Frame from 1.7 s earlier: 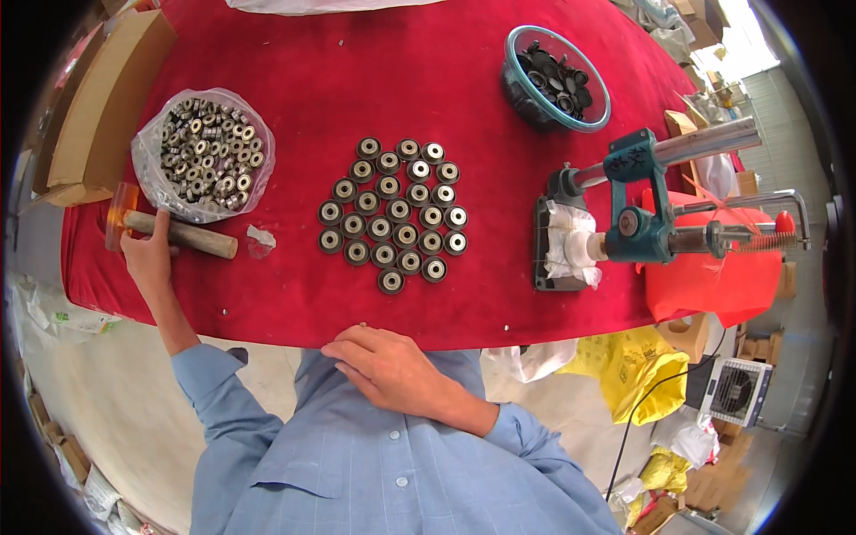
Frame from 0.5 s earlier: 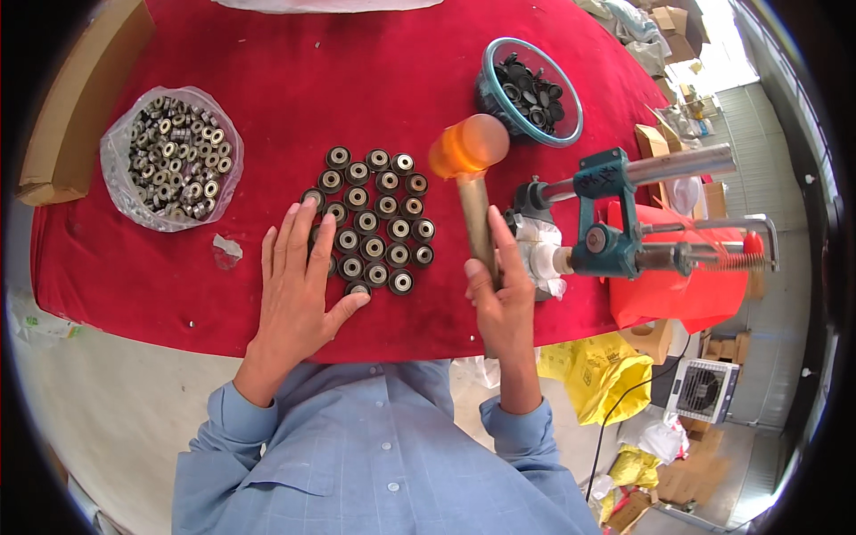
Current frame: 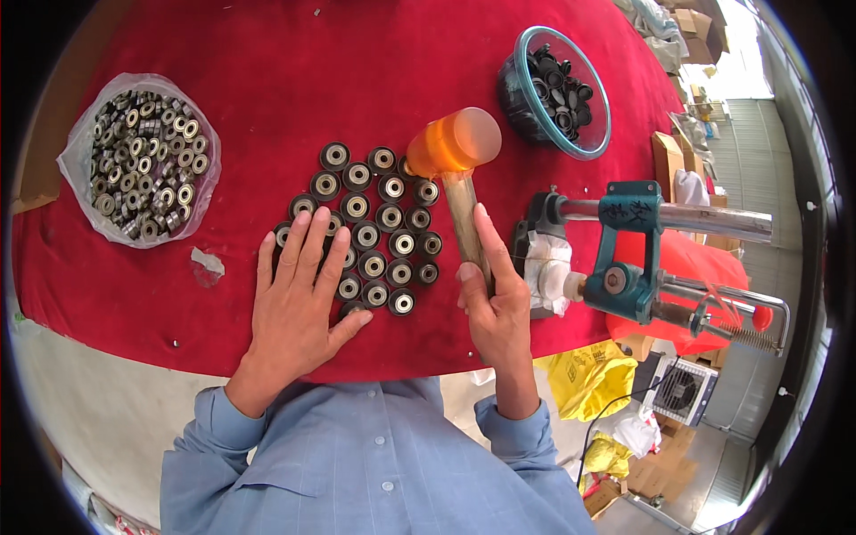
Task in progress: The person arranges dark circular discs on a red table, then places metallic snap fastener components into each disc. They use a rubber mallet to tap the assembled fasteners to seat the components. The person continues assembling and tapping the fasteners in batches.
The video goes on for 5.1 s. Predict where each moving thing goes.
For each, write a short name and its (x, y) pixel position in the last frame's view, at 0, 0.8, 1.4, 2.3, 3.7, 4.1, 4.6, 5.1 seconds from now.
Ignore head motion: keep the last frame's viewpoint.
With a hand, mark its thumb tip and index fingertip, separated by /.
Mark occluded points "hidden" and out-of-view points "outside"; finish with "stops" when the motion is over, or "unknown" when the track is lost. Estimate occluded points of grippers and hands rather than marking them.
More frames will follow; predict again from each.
orange rubber mallet with wooden handle: (457, 167) (497, 181) (506, 218) (495, 266) (445, 297) (447, 272) (479, 246) (479, 243)
right hand: (470, 265)/(483, 205) (482, 276)/(508, 224) (492, 314)/(514, 262) (490, 346)/(511, 300) (452, 374)/(460, 326) (454, 350)/(463, 299) (471, 336)/(492, 289) (468, 333)/(487, 282)

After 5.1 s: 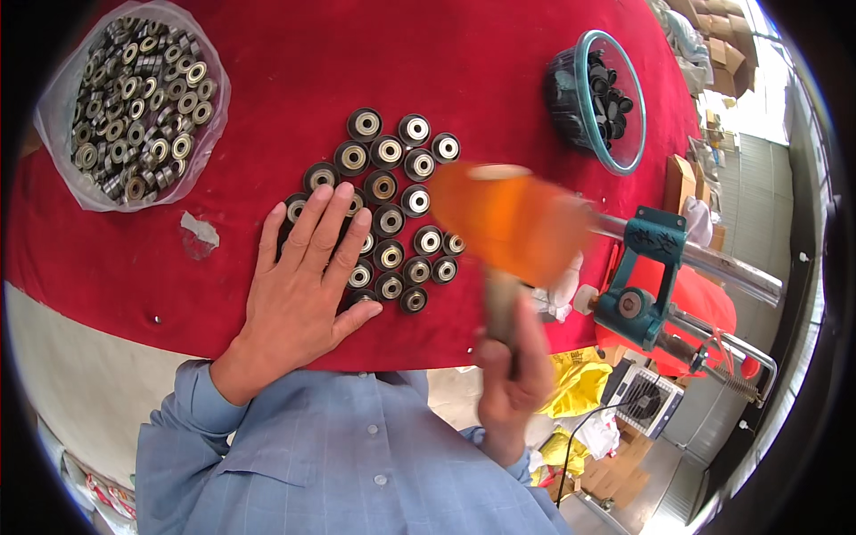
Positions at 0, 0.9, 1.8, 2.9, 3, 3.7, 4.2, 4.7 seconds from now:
orange rubber mallet with wooden handle: (508, 245) (537, 165) (505, 149) (436, 207) (436, 206) (497, 283) (498, 321) (466, 351)
right hand: (482, 336)/(511, 288) (509, 283)/(543, 228) (483, 274)/(506, 213) (441, 292)/(455, 237) (444, 292)/(459, 238) (478, 364)/(489, 327) (474, 387)/(486, 354) (457, 405)/(463, 378)

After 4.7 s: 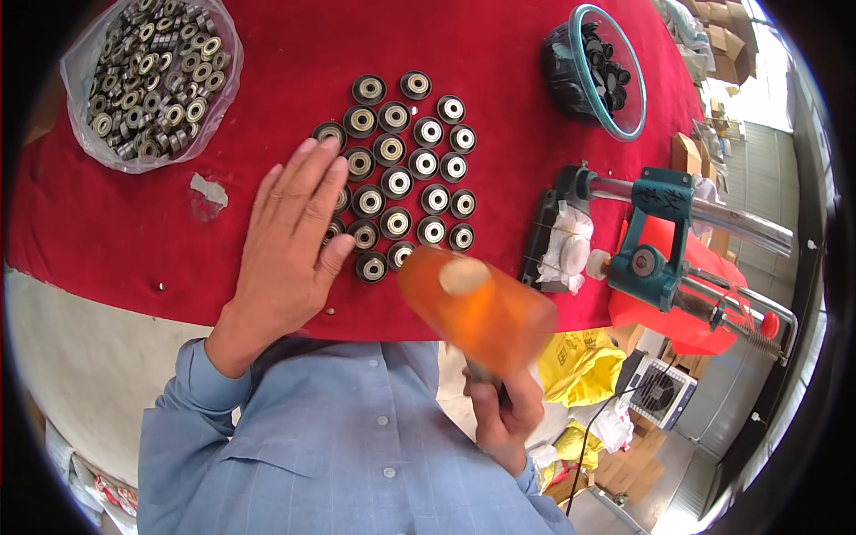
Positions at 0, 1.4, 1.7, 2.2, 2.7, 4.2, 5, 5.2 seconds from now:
orange rubber mallet with wooden handle: (477, 318) (463, 226) (419, 188) (425, 138) (435, 109) (432, 257) (379, 190) (475, 272)
left hand: (345, 238)/(342, 160) (325, 242)/(320, 169) (328, 242)/(322, 169) (329, 243)/(320, 172) (323, 233)/(307, 166) (237, 209)/(264, 165) (215, 213)/(256, 159) (218, 216)/(256, 162)
right hand: (470, 377)/(476, 346) (457, 320)/(472, 263) (438, 280)/(445, 217) (448, 231)/(459, 168) (458, 206)/(469, 145) (434, 342)/(439, 295) (413, 283)/(418, 225) (451, 340)/(460, 295)

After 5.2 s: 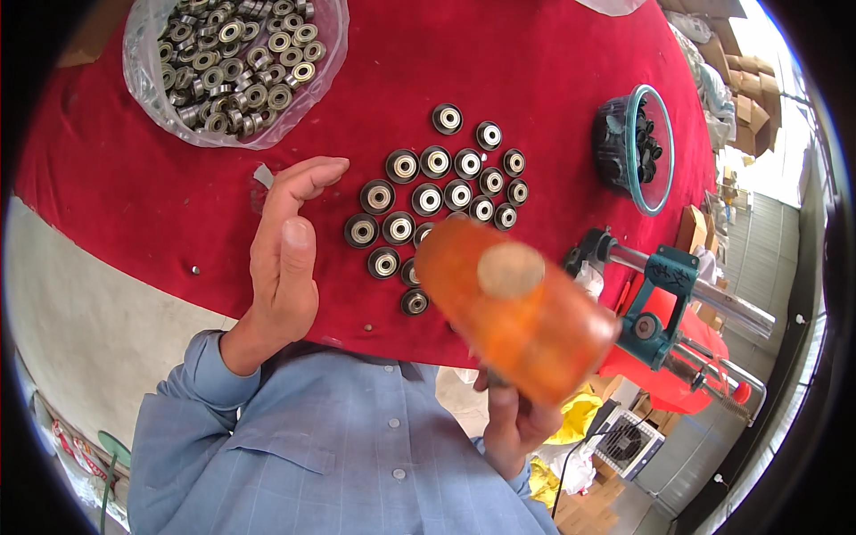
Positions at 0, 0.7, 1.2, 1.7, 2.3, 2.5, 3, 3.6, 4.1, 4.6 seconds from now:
orange rubber mallet with wooden handle: (514, 314) (453, 259) (445, 232) (498, 180) (465, 222) (493, 233) (500, 304) (423, 344) (481, 320) (477, 362)
left hand: (294, 216)/(335, 168) (293, 216)/(335, 169) (289, 219)/(332, 167) (298, 219)/(335, 169) (320, 214)/(344, 167) (324, 212)/(342, 166) (358, 238)/(348, 171) (352, 224)/(353, 170) (354, 223)/(356, 175) (355, 221)/(359, 175)
right hand: (480, 370)/(499, 332) (464, 346)/(478, 300) (453, 322)/(464, 274) (498, 282)/(522, 233) (478, 308)/(500, 265) (493, 325)/(517, 281) (493, 375)/(517, 340) (460, 399)/(464, 373) (477, 374)/(493, 344) (485, 407)/(501, 385)

